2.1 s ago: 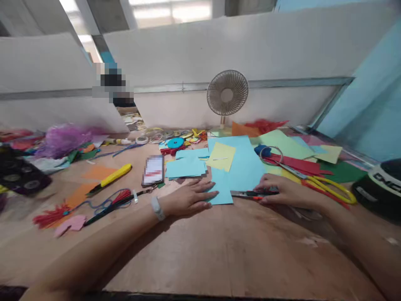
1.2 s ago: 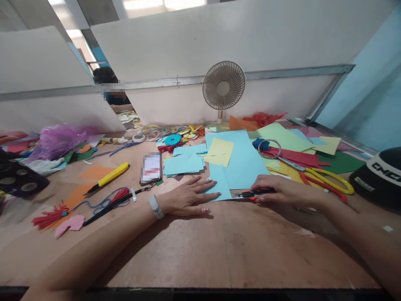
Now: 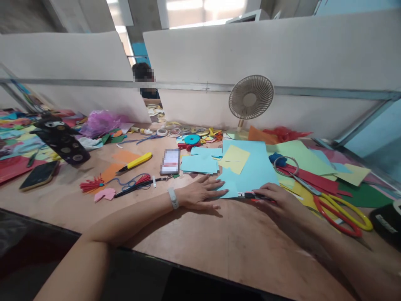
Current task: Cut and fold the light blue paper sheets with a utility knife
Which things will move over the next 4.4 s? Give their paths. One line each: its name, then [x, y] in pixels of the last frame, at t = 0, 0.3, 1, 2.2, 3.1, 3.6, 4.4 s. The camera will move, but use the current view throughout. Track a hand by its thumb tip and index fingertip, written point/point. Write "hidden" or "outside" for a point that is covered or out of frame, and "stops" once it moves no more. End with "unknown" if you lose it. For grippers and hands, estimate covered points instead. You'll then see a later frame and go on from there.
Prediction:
red and black utility knife: [254, 196] [254, 192] [253, 194] [245, 196] [238, 199] [234, 198] [234, 207]
left hand: [219, 210]/[230, 192] [223, 200]/[229, 189] [219, 191]/[229, 186] [219, 190]/[229, 186] [219, 191]/[229, 186] stops
right hand: [257, 199]/[250, 194] [259, 195]/[251, 191] [259, 197]/[250, 192] [252, 199]/[243, 193] [246, 202]/[239, 198] [242, 202]/[234, 197] [244, 210]/[235, 206]

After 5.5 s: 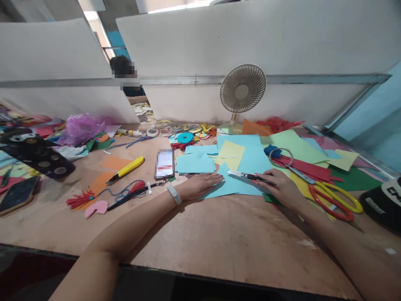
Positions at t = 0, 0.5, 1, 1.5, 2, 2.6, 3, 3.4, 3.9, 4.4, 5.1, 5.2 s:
red and black utility knife: [251, 176] [253, 178] [255, 181] [256, 180] [251, 193] [233, 203] [231, 201] [228, 205] [217, 220] [268, 170] [254, 162] [254, 162]
light blue paper piece: hidden hidden hidden hidden hidden hidden hidden hidden hidden hidden [254, 181] [265, 173]
left hand: [216, 189]/[226, 182] [216, 188]/[226, 181] [216, 188]/[226, 181] [216, 189]/[226, 181] [216, 189]/[226, 181] [216, 189]/[226, 184] [216, 189]/[226, 184] [216, 189]/[226, 185] [216, 190]/[226, 183] [219, 198]/[209, 184] [227, 199]/[226, 179] [225, 201]/[223, 176]
right hand: [260, 180]/[254, 176] [261, 183]/[255, 178] [262, 184]/[256, 180] [263, 184]/[257, 179] [255, 196]/[248, 192] [239, 206]/[230, 198] [238, 204]/[229, 198] [233, 209]/[225, 201] [228, 225]/[220, 221] [270, 172]/[269, 172] [265, 176]/[267, 185] [275, 170]/[282, 179]

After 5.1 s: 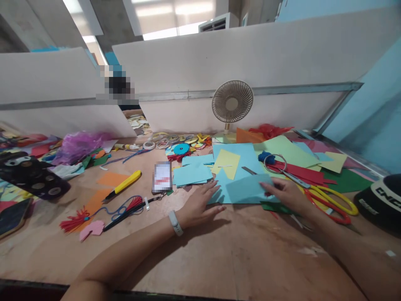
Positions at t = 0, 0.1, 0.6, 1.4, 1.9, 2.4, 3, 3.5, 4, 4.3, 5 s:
creased light blue paper sheet: [219, 190] [221, 189] [222, 191] [223, 191] [228, 192] [225, 195] [225, 204] [223, 211] [225, 205] [225, 207] [223, 203]
light blue paper piece: [250, 189] [261, 180] [262, 181] [258, 179] stops
left hand: [225, 210]/[223, 189] [223, 212]/[220, 186] [222, 211]/[221, 193] [222, 210]/[222, 192] [221, 207]/[222, 198] [214, 196]/[216, 197] [205, 195]/[206, 187] [205, 216]/[213, 211] [213, 217]/[218, 214] [213, 210]/[214, 212] [211, 201]/[201, 207]
right hand: [260, 183]/[263, 192] [269, 177]/[278, 185] [266, 179]/[264, 169] [263, 184]/[256, 178] [249, 197]/[242, 194] [241, 210]/[233, 200] [248, 216]/[233, 213] [250, 218]/[236, 216] [242, 218]/[231, 210] [239, 218]/[230, 213] [236, 199]/[246, 207]

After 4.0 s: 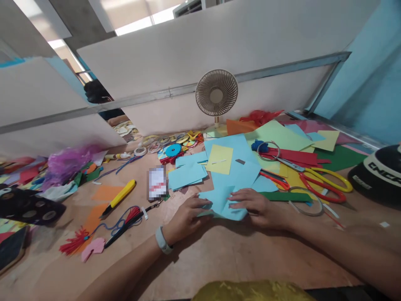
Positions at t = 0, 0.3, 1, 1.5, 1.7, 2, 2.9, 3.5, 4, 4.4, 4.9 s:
left hand: [211, 217]/[216, 213] [211, 209]/[212, 211] [208, 200]/[199, 208] [206, 199]/[198, 207] [207, 199]/[199, 207] [207, 200]/[199, 207] [204, 201]/[221, 193] [218, 224]/[225, 205] [220, 249]/[228, 206] [220, 248]/[227, 206] [211, 232]/[221, 204]
right hand: [240, 213]/[228, 207] [237, 214]/[228, 209] [233, 194]/[244, 200] [233, 193]/[243, 199] [232, 194]/[243, 199] [232, 194]/[243, 199] [232, 193]/[237, 190] [232, 193]/[234, 181] [234, 192]/[233, 182] [223, 249]/[217, 208] [233, 251]/[225, 209]

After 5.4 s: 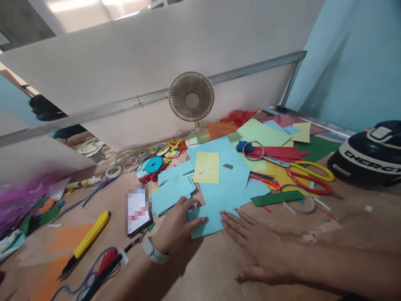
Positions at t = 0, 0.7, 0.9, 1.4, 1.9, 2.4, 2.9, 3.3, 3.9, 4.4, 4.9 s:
creased light blue paper sheet: [214, 219] [222, 217] [225, 220] [225, 223] [221, 223] [224, 223] [225, 220] [225, 221] [223, 224] [221, 224] [224, 220]
left hand: [206, 217]/[201, 205] [212, 216]/[205, 208] [214, 219]/[209, 214] [216, 223]/[210, 215] [210, 220]/[210, 211] [217, 235]/[230, 225] [220, 238]/[230, 229] [219, 240]/[229, 230] [217, 245]/[230, 236] [198, 259]/[215, 249] [207, 254]/[217, 234]
right hand: [239, 284]/[220, 228] [238, 205]/[236, 183] [237, 201]/[241, 204] [238, 201]/[241, 207] [233, 202]/[239, 210] [233, 203]/[239, 210] [235, 225]/[228, 208] [242, 279]/[225, 219] [243, 281]/[225, 224] [259, 273]/[238, 220] [250, 242]/[237, 214]

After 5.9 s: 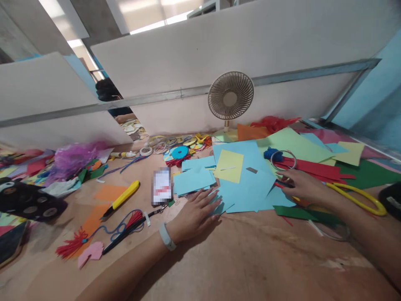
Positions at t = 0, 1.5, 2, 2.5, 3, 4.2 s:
red and black utility knife: [253, 171] [256, 199] [257, 199] [255, 198] [252, 199] [248, 194]
right hand: [283, 187]/[274, 176] [251, 186]/[272, 199] [251, 187]/[273, 198] [249, 187]/[272, 197] [243, 189]/[264, 197] [243, 184]/[262, 194]

